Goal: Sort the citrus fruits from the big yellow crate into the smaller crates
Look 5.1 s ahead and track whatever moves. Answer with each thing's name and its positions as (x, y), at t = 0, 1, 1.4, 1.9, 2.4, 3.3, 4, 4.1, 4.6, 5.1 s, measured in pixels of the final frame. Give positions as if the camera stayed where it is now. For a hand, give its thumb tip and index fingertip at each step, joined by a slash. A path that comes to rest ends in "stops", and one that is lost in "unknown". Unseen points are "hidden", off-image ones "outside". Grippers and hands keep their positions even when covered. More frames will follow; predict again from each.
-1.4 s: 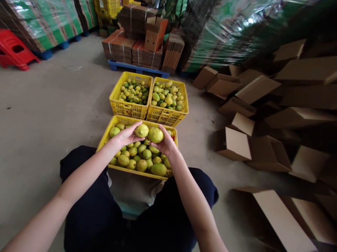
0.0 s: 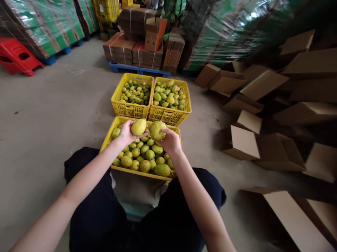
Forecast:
yellow-green lemon: (138, 127) (141, 129) (147, 126) (148, 125) (142, 127) (147, 131) (147, 133) (145, 130) (146, 124) (143, 131)
larger yellow-green lemon: (157, 131) (161, 132) (165, 129) (164, 127) (157, 130) (165, 133) (160, 136) (159, 136) (162, 130) (159, 137)
left hand: (136, 122)/(144, 120) (139, 121)/(148, 126) (149, 126)/(148, 118) (151, 134)/(150, 118) (148, 128)/(145, 122) (153, 140)/(153, 126) (149, 125)/(149, 129) (150, 127)/(146, 124) (144, 120)/(143, 119) (144, 119)/(148, 125)
right hand: (161, 129)/(159, 126) (166, 123)/(157, 128) (166, 123)/(164, 123) (157, 134)/(165, 119) (161, 128)/(159, 125) (156, 136)/(166, 125) unknown

